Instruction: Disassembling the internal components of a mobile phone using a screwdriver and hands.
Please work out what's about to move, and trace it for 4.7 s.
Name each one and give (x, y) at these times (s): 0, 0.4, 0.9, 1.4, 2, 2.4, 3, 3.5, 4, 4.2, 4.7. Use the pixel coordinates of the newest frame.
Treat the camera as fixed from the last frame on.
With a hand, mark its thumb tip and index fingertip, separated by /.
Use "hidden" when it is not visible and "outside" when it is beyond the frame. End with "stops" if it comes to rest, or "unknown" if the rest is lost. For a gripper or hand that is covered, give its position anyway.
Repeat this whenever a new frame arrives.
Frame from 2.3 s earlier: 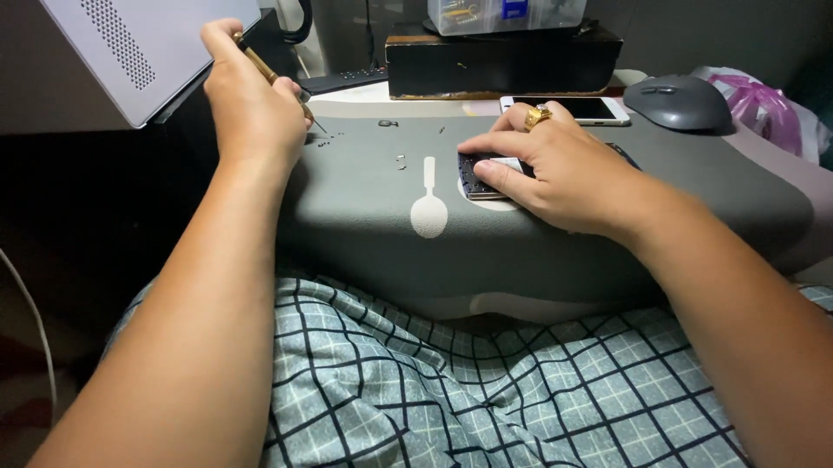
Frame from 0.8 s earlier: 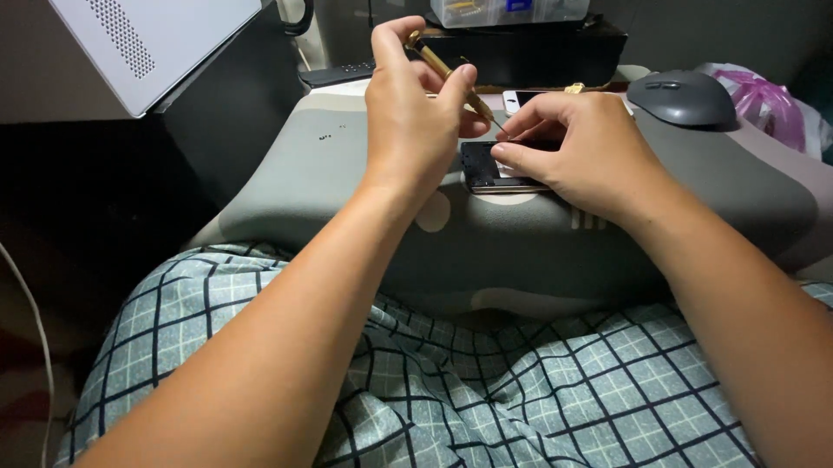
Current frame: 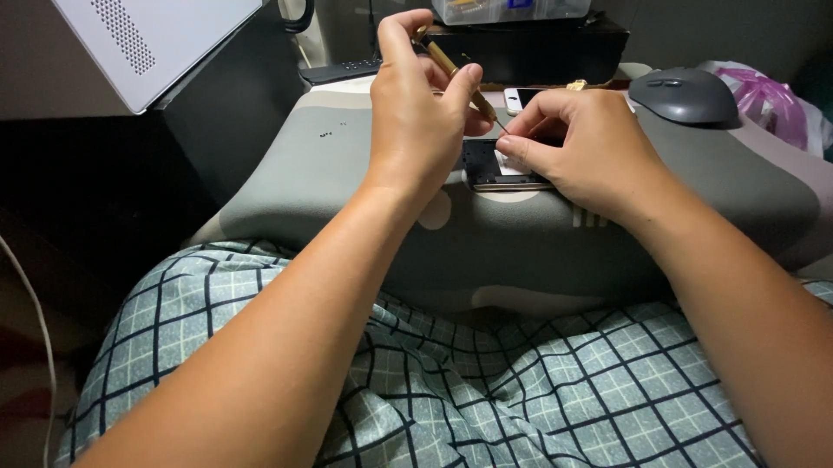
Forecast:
gold precision screwdriver: (458, 79) (459, 69) (461, 67) (494, 69) (486, 63) (485, 64) (486, 66) (486, 58) (285, 64) stops
left hand: (475, 67)/(435, 25) (472, 63)/(454, 21) (475, 73)/(468, 3) (519, 64)/(509, 2) (510, 60)/(505, 2) (492, 75)/outside (500, 86)/(507, 2) (484, 94)/outside (284, 67)/(263, 8) (287, 74)/(273, 12) (286, 69)/(273, 9)
right hand: (502, 148)/(509, 145) (497, 154)/(497, 148) (481, 171)/(491, 158) (484, 173)/(488, 154) (480, 173)/(488, 154) (480, 172)/(490, 155) (480, 171)/(488, 153) (483, 172)/(491, 153) (482, 170)/(489, 151) (482, 171)/(487, 150) (486, 166)/(490, 144)

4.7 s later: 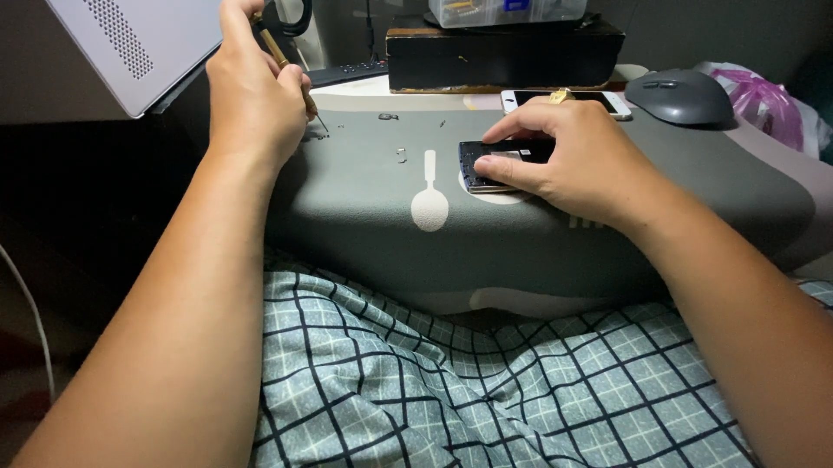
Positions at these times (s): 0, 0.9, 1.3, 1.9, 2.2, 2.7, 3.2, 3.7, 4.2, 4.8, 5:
gold precision screwdriver: (286, 69) (429, 76) (442, 86) (445, 86) (444, 86) (414, 87) (416, 96) (452, 79) (461, 77) stops
left hand: (283, 72)/(269, 13) (433, 62)/(393, 31) (453, 74)/(414, 42) (451, 75)/(419, 38) (448, 75)/(417, 40) (411, 75)/(386, 42) (417, 84)/(395, 50) (458, 81)/(464, 6) (471, 61)/(481, 5) (473, 73)/(477, 9) (469, 72)/(479, 8)
right hand: (482, 167)/(485, 145) (491, 152)/(490, 141) (494, 145)/(498, 146) (496, 147)/(498, 146) (495, 152)/(498, 146) (499, 147)/(495, 144) (496, 154)/(504, 152) (495, 155)/(485, 148) (495, 158)/(493, 154) stops

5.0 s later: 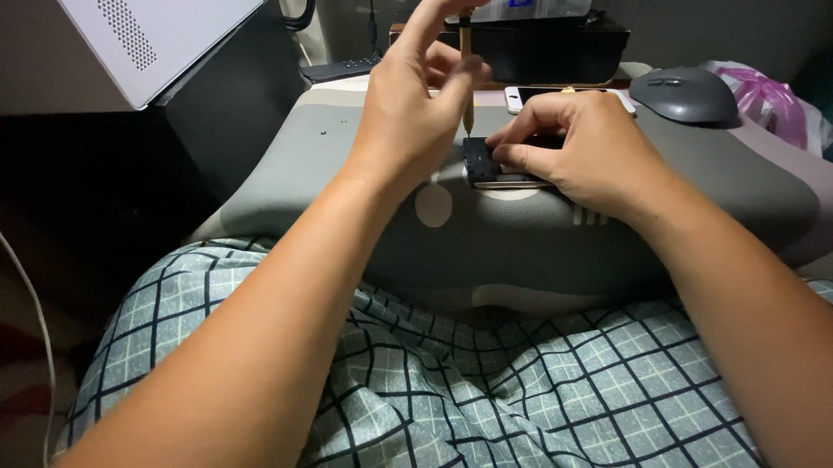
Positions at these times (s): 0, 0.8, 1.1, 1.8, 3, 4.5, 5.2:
left hand: (476, 69)/(487, 4) (448, 57)/(425, 1) (467, 65)/(445, 10) (474, 66)/(452, 9) (462, 70)/(456, 11) (472, 64)/(491, 7) (498, 90)/(506, 3)
right hand: (500, 157)/(496, 154) (500, 150)/(502, 155) (498, 150)/(504, 152) (494, 157)/(501, 146) (480, 186)/(485, 151) stops

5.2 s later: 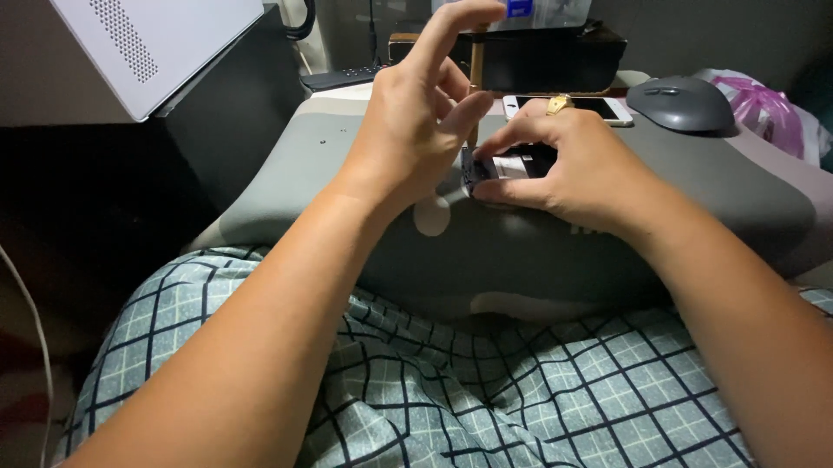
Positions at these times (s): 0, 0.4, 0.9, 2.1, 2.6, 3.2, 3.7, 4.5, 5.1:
gold precision screwdriver: (475, 91) (290, 63) (282, 79) (445, 92) (447, 94) (450, 92) (446, 89) (465, 94) (479, 98)
left hand: (493, 102)/(500, 17) (294, 62)/(269, 6) (276, 75)/(259, 23) (446, 82)/(412, 45) (449, 84)/(414, 47) (449, 85)/(420, 43) (442, 78)/(411, 37) (473, 91)/(469, 28) (501, 64)/(493, 24)
right hand: (479, 196)/(476, 160) (479, 198)/(467, 175) (479, 197)/(466, 174) (499, 156)/(501, 151) (499, 155)/(504, 153) (498, 154)/(505, 155) (499, 159)/(504, 157) (504, 149)/(512, 153) (504, 151)/(514, 150)

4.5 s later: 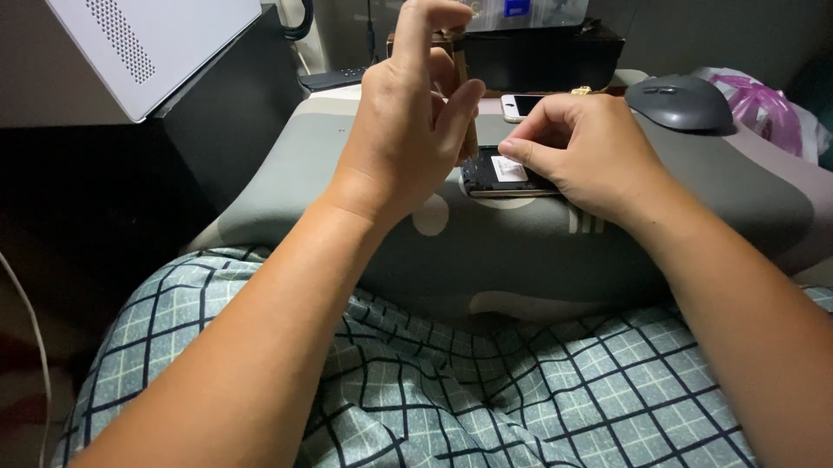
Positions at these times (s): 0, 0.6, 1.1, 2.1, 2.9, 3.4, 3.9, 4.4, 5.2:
gold precision screwdriver: (463, 94) (477, 97) (480, 97) (465, 93) (447, 91) (444, 88) (452, 100) (465, 106) (470, 106)
left hand: (472, 91)/(467, 28) (499, 64)/(491, 24) (499, 60)/(498, 21) (479, 96)/(474, 20) (458, 77)/(429, 35) (449, 60)/(432, 15) (465, 76)/(461, 27) (486, 79)/(488, 33) (476, 62)/(498, 21)
right hand: (503, 149)/(511, 152) (502, 150)/(513, 150) (510, 122)/(512, 151) (505, 145)/(511, 144) (498, 152)/(505, 148) (493, 165)/(496, 139) (492, 164)/(485, 159) stops

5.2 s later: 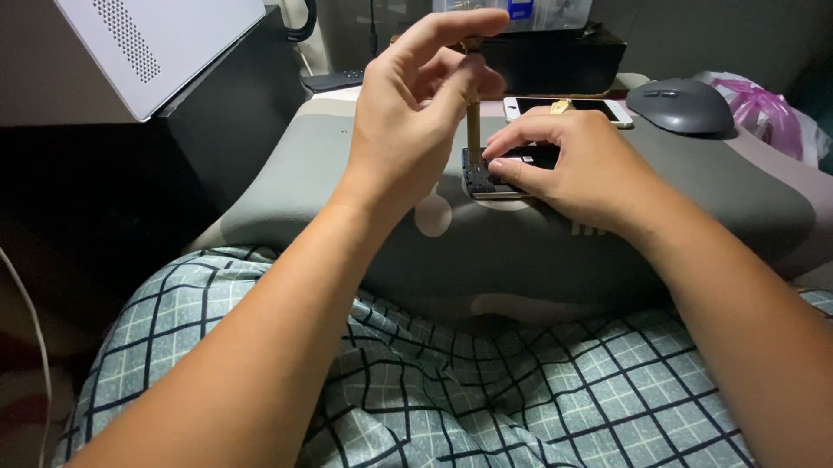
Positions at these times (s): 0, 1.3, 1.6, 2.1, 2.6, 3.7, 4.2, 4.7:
gold precision screwdriver: (474, 108) (336, 55) (334, 55) (333, 55) (331, 55) (433, 80) (394, 97) (284, 76)
small silver metal bracket: hidden (405, 162) (405, 162) (418, 155) (363, 101) hidden hidden (371, 119)
left hand: (480, 64)/(503, 24) (336, 53)/(352, 20) (415, 156)/(403, 146) (412, 160)/(413, 154) (355, 99)/(361, 93) (460, 87)/(471, 117) (400, 88)/(391, 20) (275, 86)/(252, 24)
right hand: (493, 167)/(484, 160) (482, 193)/(469, 180) (480, 200)/(476, 152) (478, 198)/(473, 155) (483, 201)/(474, 148) (603, 118)/(591, 101) (591, 155)/(598, 166) (484, 156)/(479, 141)

